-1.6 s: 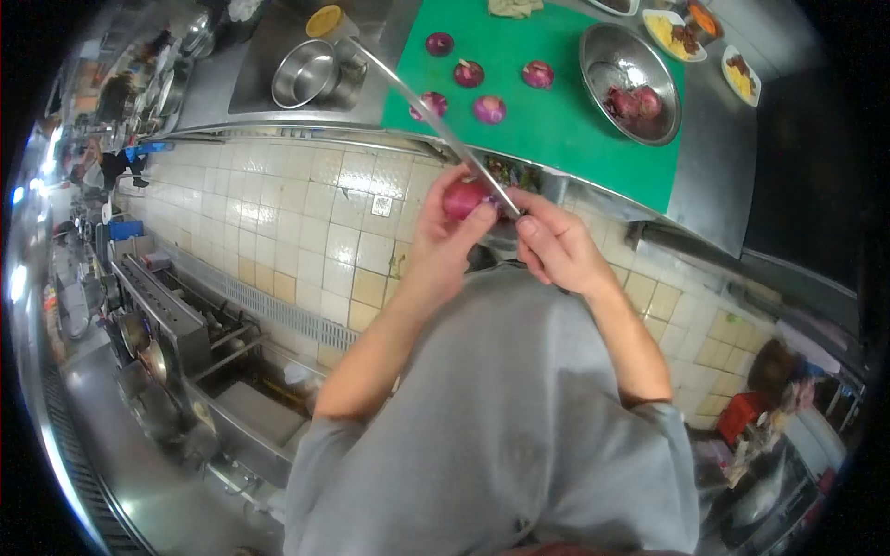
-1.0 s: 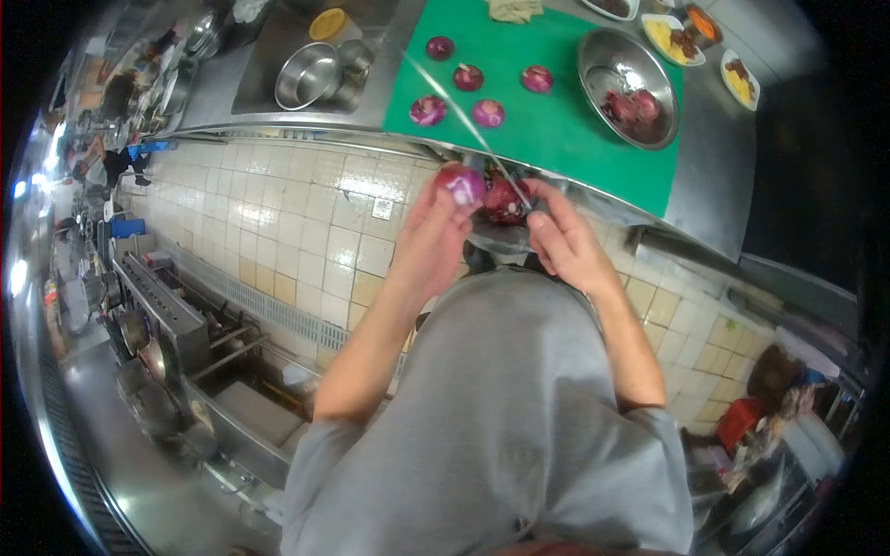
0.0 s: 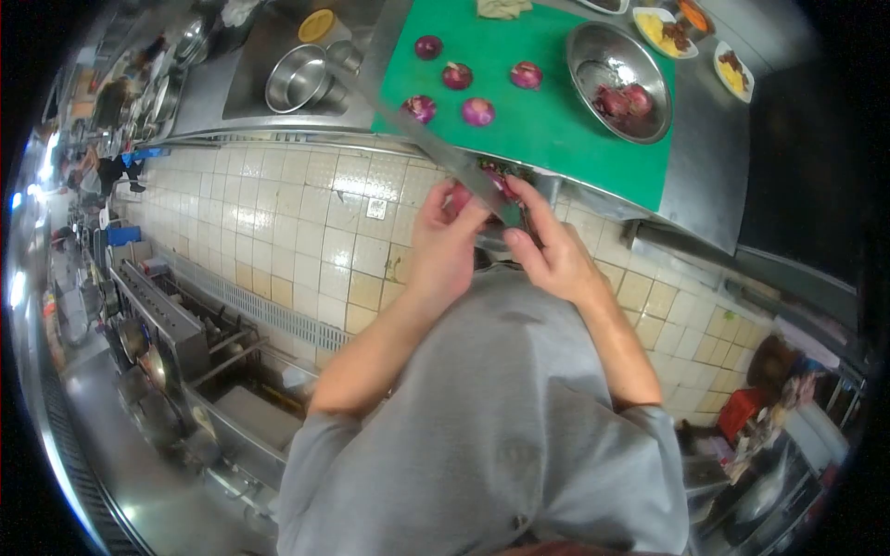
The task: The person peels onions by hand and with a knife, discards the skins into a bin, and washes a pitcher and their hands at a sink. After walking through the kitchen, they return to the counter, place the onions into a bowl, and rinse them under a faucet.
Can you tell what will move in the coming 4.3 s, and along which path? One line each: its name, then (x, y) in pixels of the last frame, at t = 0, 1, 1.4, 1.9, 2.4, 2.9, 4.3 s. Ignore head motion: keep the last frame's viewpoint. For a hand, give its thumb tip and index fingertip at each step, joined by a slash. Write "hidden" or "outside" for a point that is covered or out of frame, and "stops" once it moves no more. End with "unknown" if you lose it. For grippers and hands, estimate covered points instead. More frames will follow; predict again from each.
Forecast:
long kitchen knife: (431, 146) (417, 165) (478, 120) (441, 133) (445, 129) (481, 117) (425, 146)
red onion: (473, 196) (480, 200) (476, 213) (462, 181) (484, 200) (478, 199) (483, 177)
left hand: (483, 198)/(475, 177) (480, 210)/(477, 177) (476, 240)/(473, 182) (457, 185)/(455, 156) (473, 211)/(468, 169) (472, 207)/(460, 167) (463, 169)/(483, 158)
right hand: (510, 238)/(514, 181) (508, 244)/(509, 188) (534, 214)/(509, 191) (515, 224)/(514, 177) (517, 232)/(518, 179) (532, 217)/(517, 184) (513, 237)/(517, 176)

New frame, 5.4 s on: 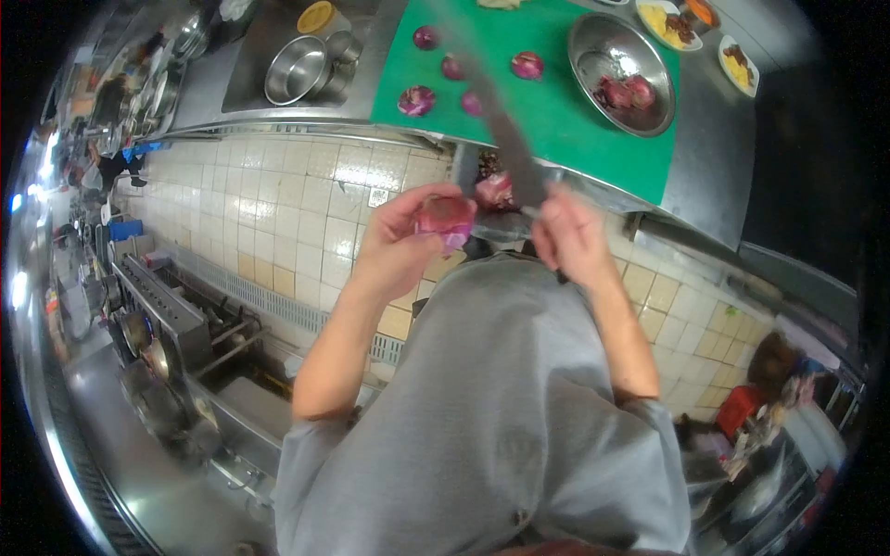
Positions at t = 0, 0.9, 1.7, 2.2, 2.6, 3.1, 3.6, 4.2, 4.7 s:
long kitchen knife: (494, 114) (406, 167) (479, 112) (426, 142) (407, 143) (442, 118) (490, 110) (538, 105) (517, 118)
red onion: (445, 220) (464, 180) (470, 198) (466, 176) (464, 181) (470, 183) (471, 189) (455, 192) (477, 203)
left hand: (445, 233)/(452, 184) (463, 187)/(459, 150) (475, 218)/(468, 160) (477, 192)/(461, 145) (483, 206)/(460, 154) (496, 204)/(457, 151) (459, 210)/(461, 153) (436, 215)/(453, 161) (476, 218)/(470, 168)
right hand: (537, 219)/(518, 190) (509, 244)/(507, 185) (528, 212)/(512, 177) (520, 232)/(515, 180) (508, 240)/(501, 181) (516, 216)/(505, 177) (544, 198)/(510, 186) (567, 180)/(533, 169) (510, 212)/(523, 149)

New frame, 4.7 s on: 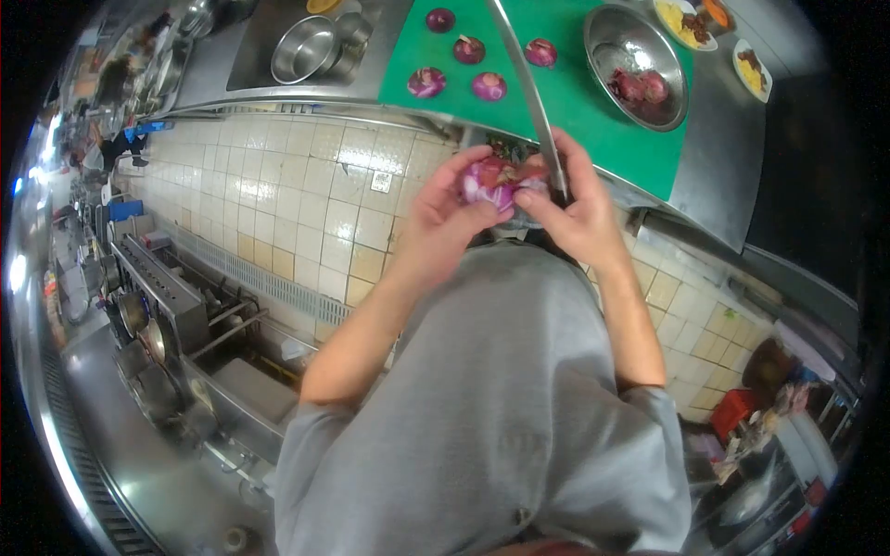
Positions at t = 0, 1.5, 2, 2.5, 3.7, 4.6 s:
long kitchen knife: (534, 100) (409, 137) (381, 163) (386, 117) (481, 72) (687, 130)
red onion: (489, 183) (465, 162) (460, 156) (405, 187) (436, 172) (495, 69)
left hand: (489, 199)/(483, 148) (425, 157)/(446, 133) (435, 179)/(454, 147) (390, 200)/(391, 159) (448, 197)/(431, 143) (532, 97)/(525, 56)
right hand: (523, 195)/(539, 132) (509, 219)/(508, 168) (486, 244)/(486, 173) (470, 205)/(458, 152) (531, 174)/(530, 128) (674, 190)/(676, 165)

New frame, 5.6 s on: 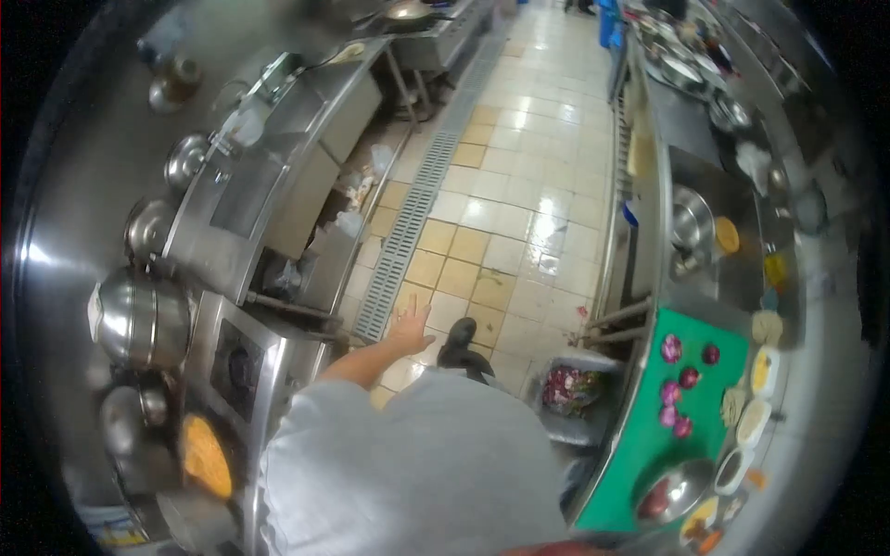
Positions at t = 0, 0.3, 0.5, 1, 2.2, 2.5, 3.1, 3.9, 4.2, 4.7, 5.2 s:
translucent plastic pitcher: (349, 222) (349, 222) (349, 222) (349, 222) (349, 222) (349, 222) (349, 222) (349, 222) (349, 222) (349, 222) (381, 155)
left hand: (433, 340)/(429, 305) (410, 277)/(403, 248) (373, 265)/(365, 251) (345, 263)/(345, 263) (359, 126)/(362, 128) (368, 118)/(369, 121) (356, 123)/(359, 125) (372, 124)/(374, 130) (371, 119)/(371, 128) (378, 150)/(376, 154) (380, 159)/(371, 159)
right hand: (620, 552)/(624, 555) (680, 491)/(683, 490) (593, 309)/(602, 302) (493, 204)/(499, 205) (425, 76)/(427, 80) (421, 70)/(423, 75) (418, 79)/(422, 81) (425, 90)/(430, 91) (418, 93)/(421, 97) (415, 126)/(415, 130) (432, 150)/(431, 152)

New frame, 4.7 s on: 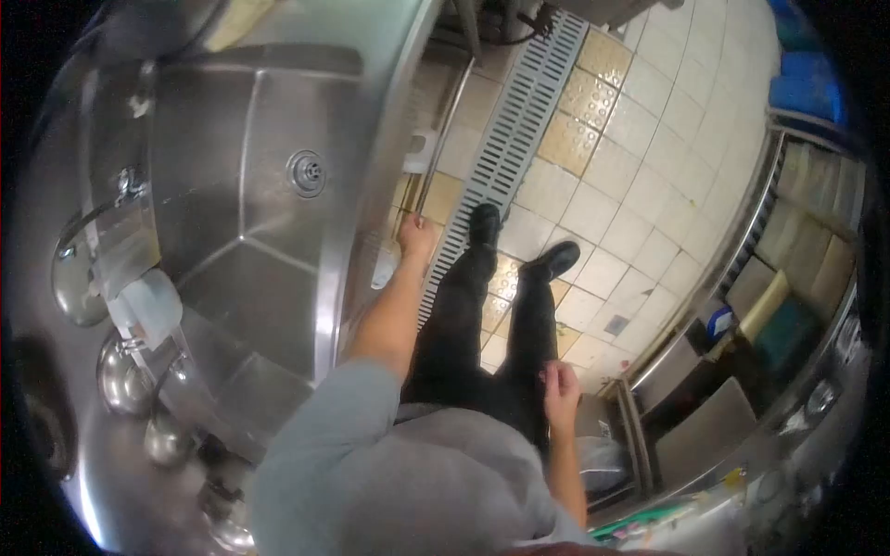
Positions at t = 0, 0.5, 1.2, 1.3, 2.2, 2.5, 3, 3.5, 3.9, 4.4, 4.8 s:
translucent plastic pitcher: (416, 153) (412, 148) (539, 261) (547, 325) (131, 329) (130, 247) (157, 219) (156, 206) (138, 232) (172, 240) (179, 220)
chrome faucet handle: (128, 181) (128, 181) (128, 181) (128, 181) (141, 170) (152, 148) (150, 164) stops
left hand: (427, 220)/(419, 217) (415, 166)/(394, 158) (530, 274)/(523, 262) (552, 374)/(551, 351) (132, 180)/(138, 167) (147, 144)/(146, 142) (117, 218)/(127, 196) (112, 187)/(125, 171) (129, 271)/(127, 260) (221, 290)/(226, 274) (226, 298)/(230, 278)
right hand: (550, 367)/(546, 367) (558, 352)/(554, 351) (563, 345)/(583, 319) (566, 392)/(592, 367) (118, 382)/(95, 344) (113, 292)/(118, 251) (137, 242)/(142, 220) (131, 234)/(143, 206) (125, 257)/(129, 231) (138, 258)/(144, 232) (152, 237)/(158, 210)

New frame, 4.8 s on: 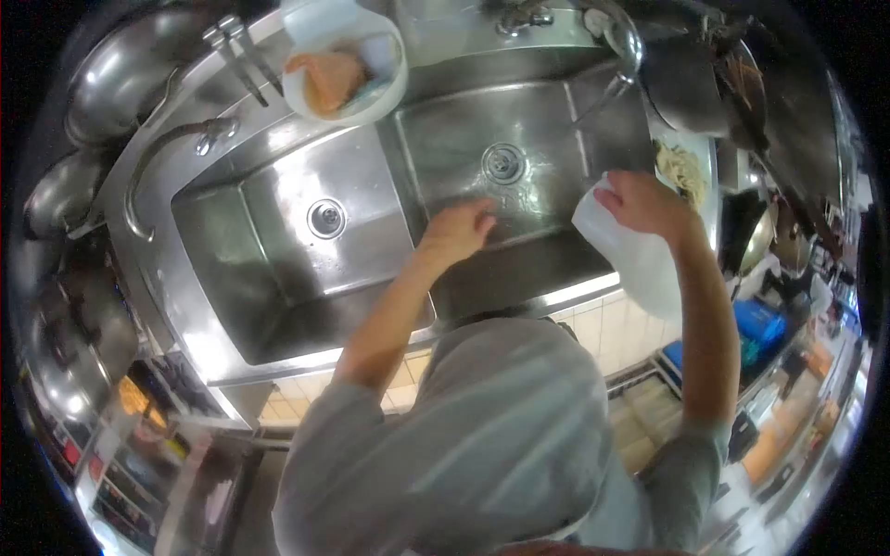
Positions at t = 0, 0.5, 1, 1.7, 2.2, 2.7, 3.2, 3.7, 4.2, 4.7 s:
translucent plastic pitcher: (633, 247) (625, 198) (575, 144) (570, 140) (577, 154) (577, 152) (559, 151) stops
chrome faucet handle: (515, 22) (515, 22) (515, 22) (515, 22) (517, 20) (519, 18) (524, 24) (529, 30) stops
left hand: (493, 223)/(490, 204) (491, 192)/(486, 178) (496, 169)/(495, 158) (498, 176)/(494, 168) (531, 48)/(534, 44) (541, 17)/(550, 23) (546, 23)/(558, 24) (547, 20)/(555, 21) stops
right hand: (600, 191)/(614, 190) (603, 157)/(614, 155) (583, 159)/(585, 158) (575, 166)/(582, 168) (575, 176)/(578, 169) (570, 177)/(573, 171) (558, 174)/(565, 169) (562, 176)/(568, 171) (568, 179)/(576, 179) (567, 180)/(575, 182)

